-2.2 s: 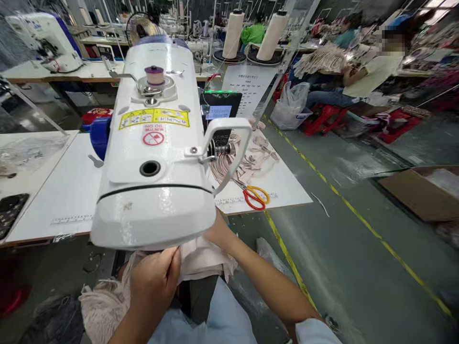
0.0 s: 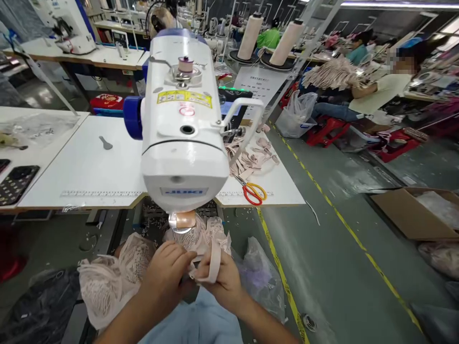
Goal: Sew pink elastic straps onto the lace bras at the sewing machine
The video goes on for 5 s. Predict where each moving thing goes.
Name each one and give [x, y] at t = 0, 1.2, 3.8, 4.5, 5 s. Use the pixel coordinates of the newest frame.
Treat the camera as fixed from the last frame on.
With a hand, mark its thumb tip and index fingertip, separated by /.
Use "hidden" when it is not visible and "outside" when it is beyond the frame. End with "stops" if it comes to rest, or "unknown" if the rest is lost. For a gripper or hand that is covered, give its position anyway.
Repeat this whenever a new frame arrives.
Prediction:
pale pink lace bra with straps: [195, 252] [198, 267] [186, 271] [194, 297] [195, 280]
left hand: [190, 269]/[195, 259] [183, 292]/[190, 293] outside/[223, 294] [200, 278]/[190, 292] [194, 268]/[181, 283]
right hand: [197, 282]/[193, 280] [197, 318]/[196, 313] [217, 335]/outside [234, 250]/[210, 264] [212, 266]/[207, 269]

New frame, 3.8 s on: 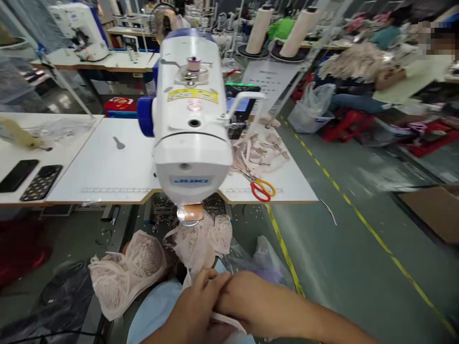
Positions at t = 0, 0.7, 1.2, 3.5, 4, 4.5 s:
pale pink lace bra with straps: [196, 260] [204, 284] [205, 267] [206, 236] [208, 236] [204, 227]
left hand: [228, 328]/[231, 283] [209, 266]/[200, 280] [204, 258]/[191, 271] [194, 218]/[199, 211] [195, 220]/[197, 211] [184, 218]/[186, 217]
right hand: [226, 319]/[222, 328] [243, 243]/[219, 256] [221, 255]/[216, 258] unknown

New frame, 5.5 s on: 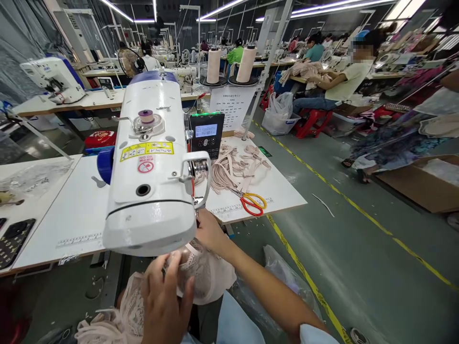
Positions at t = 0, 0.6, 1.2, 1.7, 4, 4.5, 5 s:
pale pink lace bra with straps: [203, 271] [194, 272] [195, 268] [190, 269] [222, 289] [216, 284] [221, 313]
left hand: [186, 277]/[177, 253] [176, 256]/[172, 274] [176, 256]/[176, 266] [160, 257]/[161, 262] unknown
right hand: [187, 223]/[186, 227] [188, 219]/[185, 223] [186, 217]/[181, 219] [198, 225]/[195, 224] [232, 291]/[229, 283] [214, 321]/[207, 305] outside/[231, 343]

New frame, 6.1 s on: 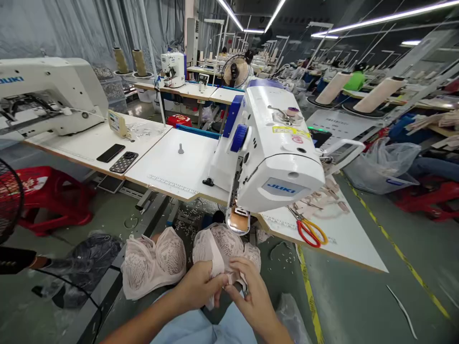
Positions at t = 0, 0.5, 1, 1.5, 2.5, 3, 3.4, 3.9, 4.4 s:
pale pink lace bra with straps: [217, 258] [223, 253] [235, 244] [235, 246] [240, 245] [244, 248] [242, 247] [240, 242] [239, 224]
left hand: [228, 278]/[221, 296] [223, 246]/[223, 251] [237, 254]/[234, 250] [244, 263]/[240, 267] [245, 253]/[237, 259] [251, 259]/[243, 264] [253, 258]/[240, 260] [241, 249]/[234, 239] [230, 252]/[234, 222]
right hand: [229, 289]/[230, 273] [254, 265]/[249, 265] [245, 255]/[239, 253] [248, 263]/[246, 264] [257, 264]/[256, 255] [253, 265]/[252, 255] [250, 261]/[246, 259] [259, 258]/[255, 255] [262, 226]/[258, 228]

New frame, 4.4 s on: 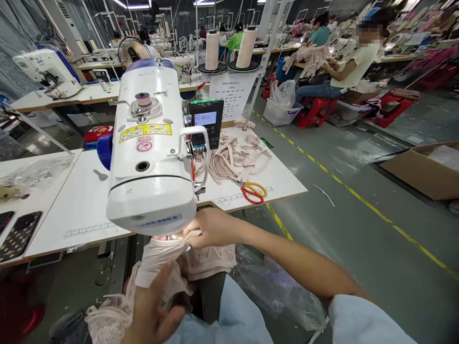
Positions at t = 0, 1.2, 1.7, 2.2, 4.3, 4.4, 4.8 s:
pale pink lace bra with straps: [172, 258] [181, 252] [179, 246] [175, 245] [190, 250] stops
left hand: [176, 299]/[163, 262] [182, 262]/[185, 237] [177, 261]/[185, 238] [173, 258]/[185, 240] [185, 257]/[179, 230] stops
right hand: [194, 243]/[192, 249] [191, 233]/[189, 235] [195, 239]/[187, 237] [194, 238]/[188, 236] unknown

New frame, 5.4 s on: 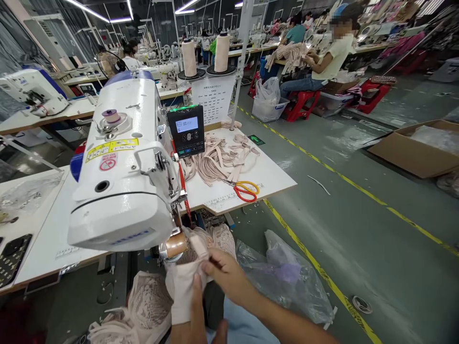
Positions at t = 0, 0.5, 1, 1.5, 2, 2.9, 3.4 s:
pale pink lace bra with straps: [186, 272] [193, 289] [185, 287] [189, 277] [185, 283] [177, 296] [176, 292]
red and yellow handled scissors: [241, 189] [241, 189] [241, 189] [241, 189] [241, 187] [203, 296] [213, 307]
left hand: [202, 306]/[191, 274] [187, 280]/[193, 300] [180, 284]/[186, 295] [180, 278]/[183, 293] unknown
right hand: [204, 257]/[199, 257] [192, 284]/[190, 286] [184, 285]/[182, 277] [188, 284]/[184, 284] [240, 186]/[238, 178] [213, 306]/[200, 288] [222, 320]/[208, 296]

